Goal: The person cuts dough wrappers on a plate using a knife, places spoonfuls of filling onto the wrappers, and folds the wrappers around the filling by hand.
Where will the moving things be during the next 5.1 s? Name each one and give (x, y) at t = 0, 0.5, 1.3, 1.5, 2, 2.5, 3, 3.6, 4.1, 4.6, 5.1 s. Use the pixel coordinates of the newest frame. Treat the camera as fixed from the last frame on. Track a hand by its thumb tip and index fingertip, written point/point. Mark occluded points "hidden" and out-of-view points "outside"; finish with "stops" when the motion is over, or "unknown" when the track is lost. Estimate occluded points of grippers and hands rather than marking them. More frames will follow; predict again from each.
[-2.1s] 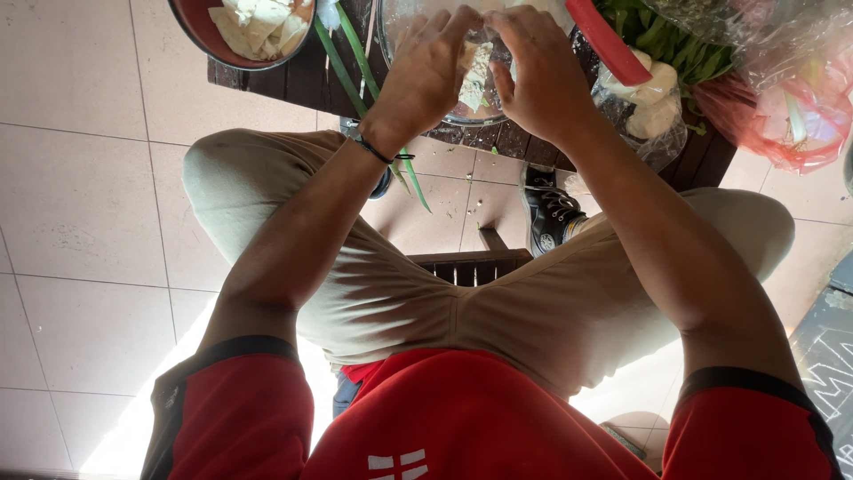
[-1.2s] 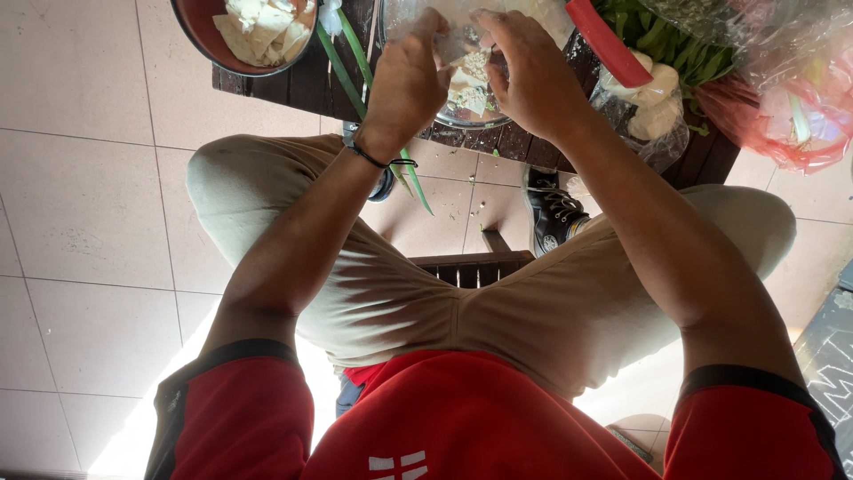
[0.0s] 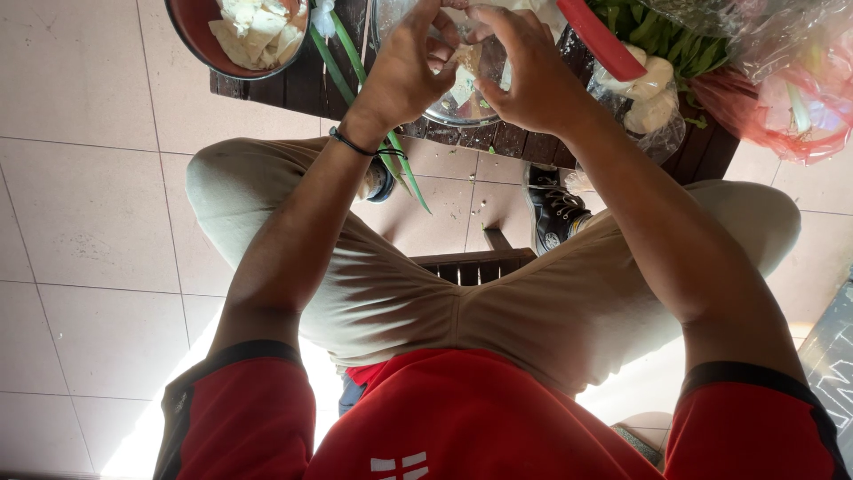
left hand: (458, 62)/(461, 9) (459, 68)/outside (465, 59)/(466, 29) (462, 53)/(464, 36) (462, 52)/(463, 41) (458, 48)/(461, 42) (456, 57)/(465, 49) (447, 51)/(462, 52) (443, 47)/(461, 52) (446, 58)/(465, 56) (469, 67)/(476, 59)
right hand: (478, 86)/(474, 15) (472, 94)/(482, 57) (477, 70)/(480, 35) (474, 73)/(477, 38) (475, 78)/(471, 49) (477, 77)/(470, 51) (478, 82)/(477, 77) (479, 88)/(476, 82) (488, 92)/(480, 80) (494, 101)/(483, 85) (496, 98)/(486, 82)

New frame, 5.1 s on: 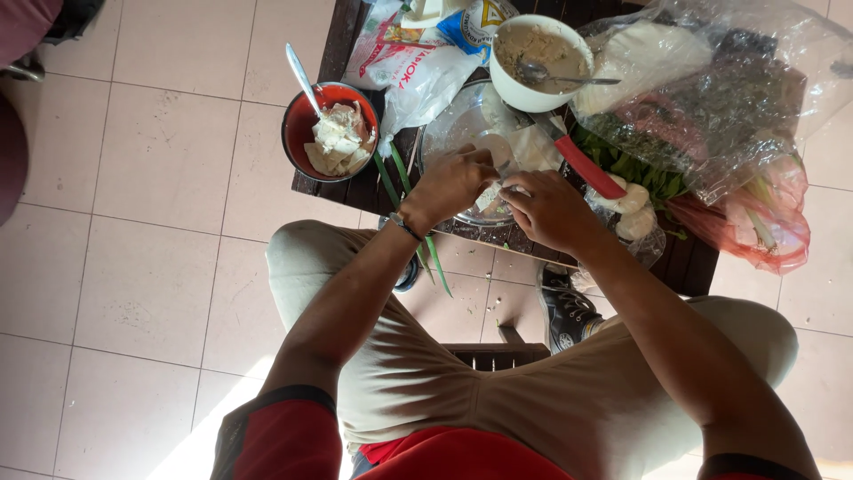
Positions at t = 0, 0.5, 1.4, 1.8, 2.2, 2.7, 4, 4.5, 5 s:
filled white dough wrapper: (490, 195) (483, 194) (515, 180) (511, 181) (510, 185) (512, 186) (507, 188) (508, 175) (513, 167)
left hand: (490, 185)/(496, 181) (486, 183)/(489, 178) (508, 176)/(512, 163) (507, 180)/(510, 166) (503, 179)/(507, 168) (504, 177)/(506, 170) (507, 194)/(509, 168) (508, 186)/(506, 158) (512, 187)/(509, 149)
right hand: (512, 208)/(504, 196) (526, 202)/(520, 187) (544, 185)/(539, 148) (541, 191)/(532, 160) (545, 186)/(537, 160) (539, 189)/(533, 162) (524, 196)/(528, 165) (512, 198)/(531, 159) (514, 186)/(526, 171)

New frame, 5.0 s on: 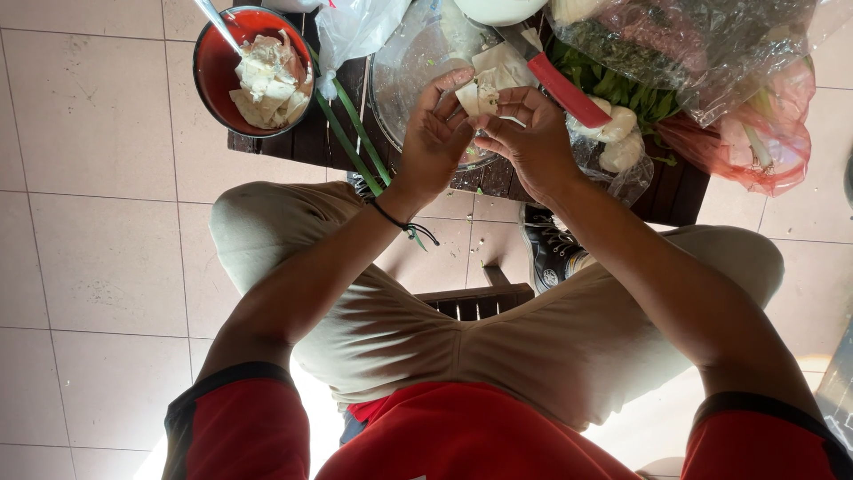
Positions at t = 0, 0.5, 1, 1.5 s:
filled white dough wrapper: (478, 96) (482, 99) (485, 119) (488, 121)
left hand: (478, 121)/(471, 74) (479, 130)/(473, 70) (481, 133)/(486, 114) (478, 127)/(483, 114)

